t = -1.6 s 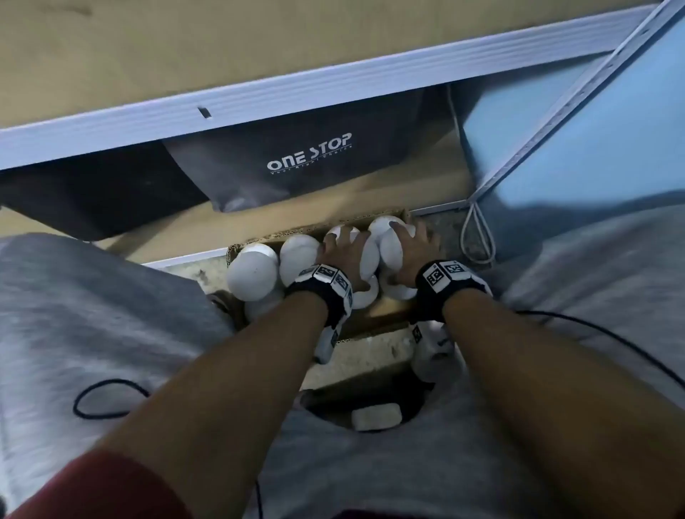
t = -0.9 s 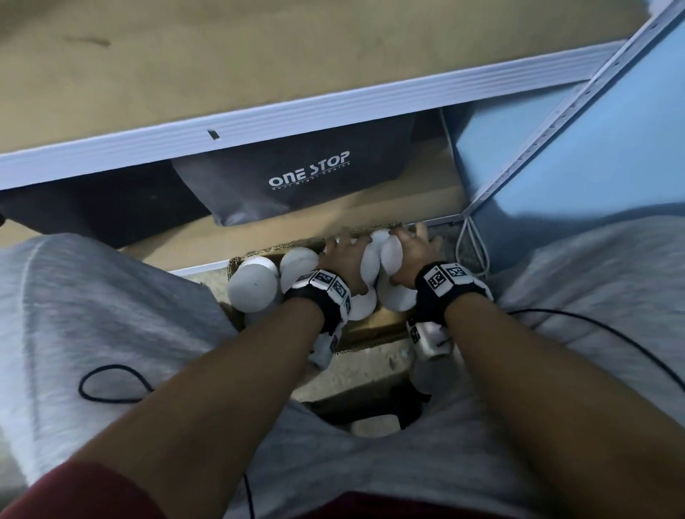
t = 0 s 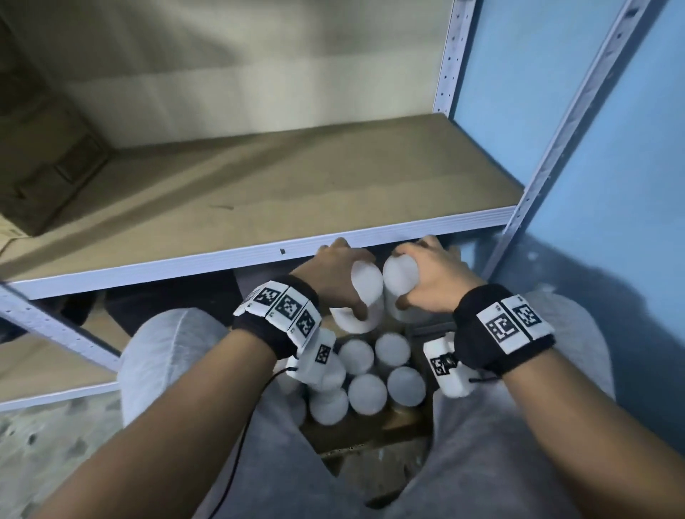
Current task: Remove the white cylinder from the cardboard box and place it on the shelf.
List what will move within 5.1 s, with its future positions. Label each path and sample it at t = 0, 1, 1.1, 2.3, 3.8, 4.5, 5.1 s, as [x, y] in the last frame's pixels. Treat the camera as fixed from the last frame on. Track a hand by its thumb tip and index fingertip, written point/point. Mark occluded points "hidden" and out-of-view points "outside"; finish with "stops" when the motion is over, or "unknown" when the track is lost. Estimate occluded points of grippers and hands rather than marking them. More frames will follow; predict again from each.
white cylinder: [362, 294] [347, 201] [349, 200] [354, 190] [357, 116] [347, 124] [347, 124]
white cylinder: [402, 285] [395, 198] [395, 198] [394, 188] [381, 117] [388, 119] [388, 119]
left hand: [368, 319]/[375, 270] [360, 199]/[356, 165] [360, 198]/[358, 162] [347, 182]/[357, 170] [347, 106]/[358, 105] [324, 135]/[324, 115] [279, 245]/[275, 215]
right hand: [403, 300]/[394, 255] [379, 197]/[383, 166] [379, 197]/[383, 166] [408, 178]/[396, 172] [392, 104]/[383, 104] [368, 137]/[369, 120] [325, 227]/[323, 203]

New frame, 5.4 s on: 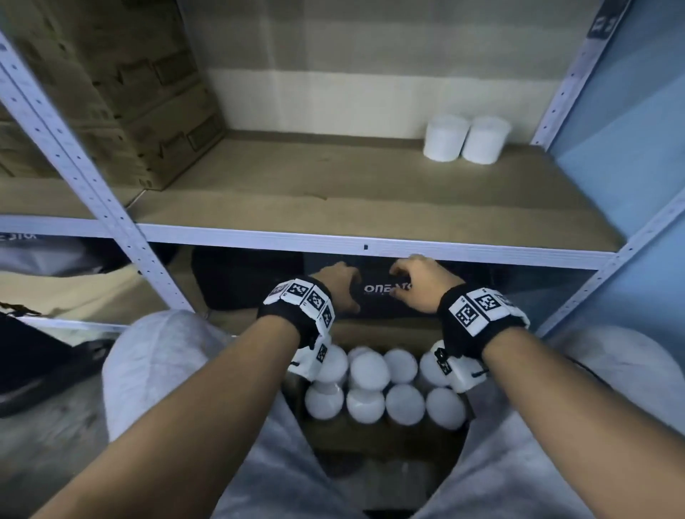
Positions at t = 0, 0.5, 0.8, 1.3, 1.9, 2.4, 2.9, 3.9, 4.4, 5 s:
white cylinder: [332, 364] [332, 364] [335, 364] [336, 364] [347, 321] [339, 275] [335, 211] [350, 204] [354, 201] [364, 168]
white cylinder: [369, 371] [369, 371] [364, 374] [362, 375] [371, 324] [379, 272] [387, 210] [396, 206] [395, 203] [396, 170]
left hand: [360, 310]/[357, 281] [341, 383]/[336, 337] [338, 386]/[338, 344] [341, 384]/[339, 347] [347, 341]/[349, 299] [342, 288]/[350, 246] [343, 214]/[344, 170] [364, 195]/[357, 168] [347, 193]/[358, 185] [350, 156]/[365, 153]
right hand: [389, 290]/[392, 273] [368, 364]/[375, 336] [358, 391]/[365, 344] [355, 392]/[360, 352] [373, 342]/[371, 298] [377, 295]/[370, 237] [377, 220]/[379, 172] [391, 204]/[396, 176] [406, 195]/[396, 189] [406, 163]/[398, 156]

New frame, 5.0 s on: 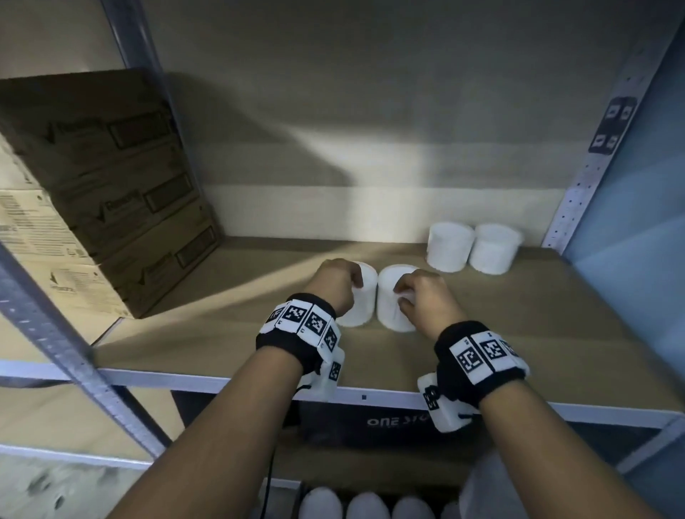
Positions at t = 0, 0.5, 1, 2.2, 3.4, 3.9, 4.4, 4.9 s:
white cylinder: [361, 294] [369, 261] [374, 244] [364, 242] stops
white cylinder: [396, 296] [393, 262] [398, 246] [406, 246] stops
left hand: [343, 288]/[360, 283] [353, 250]/[365, 247] [359, 235]/[371, 230] [390, 336]/[388, 301] outside outside outside outside/[429, 498]
right hand: [407, 297]/[397, 287] [403, 258]/[396, 252] [404, 240]/[397, 233] [437, 337]/[438, 314] outside outside outside outside/[458, 514]

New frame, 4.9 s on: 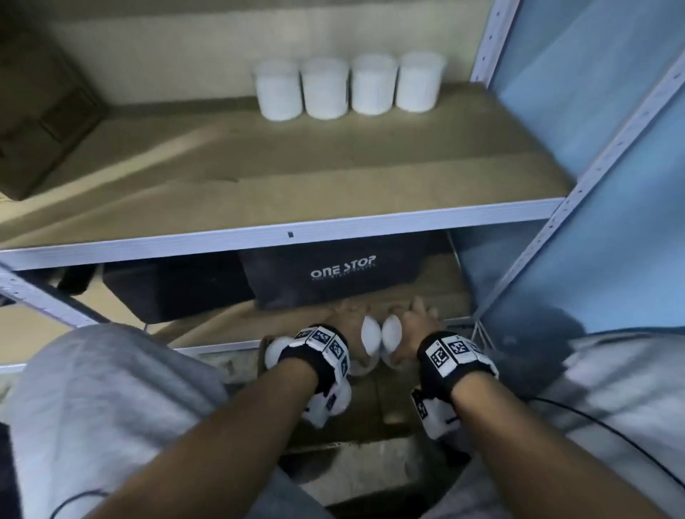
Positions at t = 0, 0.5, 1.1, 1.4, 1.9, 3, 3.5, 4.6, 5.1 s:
white cylinder: [367, 341] [323, 280] [255, 193] [266, 187] [268, 186] [228, 156] [198, 132] [190, 102] [189, 102]
white cylinder: [394, 338] [372, 273] [315, 184] [320, 181] [321, 179] [275, 152] [239, 126] [225, 100] [235, 98]
left hand: [370, 359]/[365, 314] [327, 301]/[331, 238] [264, 198]/[253, 140] [273, 188]/[262, 149] [277, 185]/[265, 144] [205, 147]/[217, 130] [174, 118]/[185, 106] [164, 90]/[176, 78] [185, 86]/[183, 62]
right hand: [390, 361]/[389, 320] [366, 298]/[358, 233] [291, 194]/[299, 148] [300, 179]/[308, 148] [303, 173]/[311, 142] [276, 144]/[267, 126] [238, 111]/[224, 99] [226, 77]/[212, 70] [247, 88]/[240, 75]

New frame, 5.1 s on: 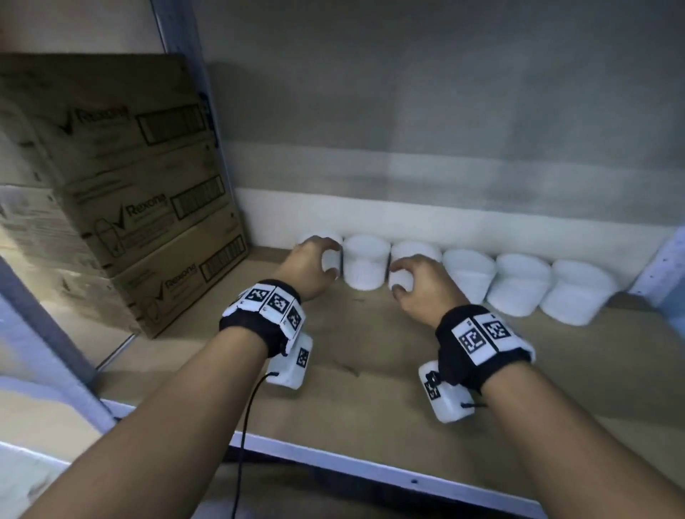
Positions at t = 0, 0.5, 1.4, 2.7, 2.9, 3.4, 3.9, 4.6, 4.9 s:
white cylinder: outside outside outside outside outside outside outside [469, 509] [470, 457]
white cylinder: outside outside outside outside outside outside outside [556, 508] [546, 457]
left hand: [335, 270]/[338, 245] [372, 369]/[372, 326] outside outside outside outside outside outside/[488, 419] [503, 474]/[484, 389]
right hand: [396, 285]/[390, 267] [440, 386]/[431, 354] outside outside outside outside outside outside/[541, 451] [527, 477]/[532, 416]

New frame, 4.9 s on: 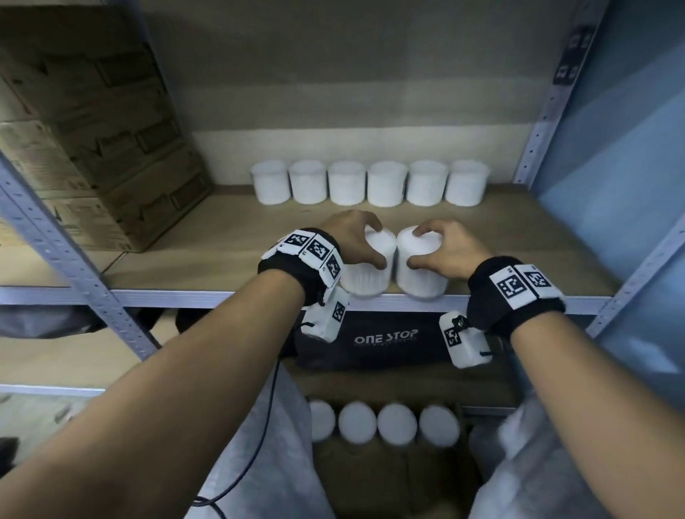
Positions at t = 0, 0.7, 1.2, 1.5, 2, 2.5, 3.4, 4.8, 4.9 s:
white cylinder: [369, 262] [369, 261] [381, 255] [406, 242] [437, 216] [445, 199] [439, 193] hidden hidden
white cylinder: [420, 261] [418, 260] [425, 256] [448, 242] [472, 216] [475, 199] [486, 194] hidden hidden
left hand: [385, 263]/[379, 226] [377, 250]/[377, 231] [371, 246]/[385, 243] [394, 233]/[407, 231] [426, 208]/[436, 209] [434, 192]/[445, 192] [431, 228]/[431, 208] [407, 434]/[403, 402] [410, 443]/[407, 404]
right hand: [402, 265]/[410, 238] [417, 255]/[417, 244] [433, 248]/[423, 239] [457, 237]/[447, 227] [477, 215]/[469, 207] [482, 199]/[477, 191] [480, 228]/[479, 214] [428, 435]/[433, 403] [429, 436]/[432, 403]

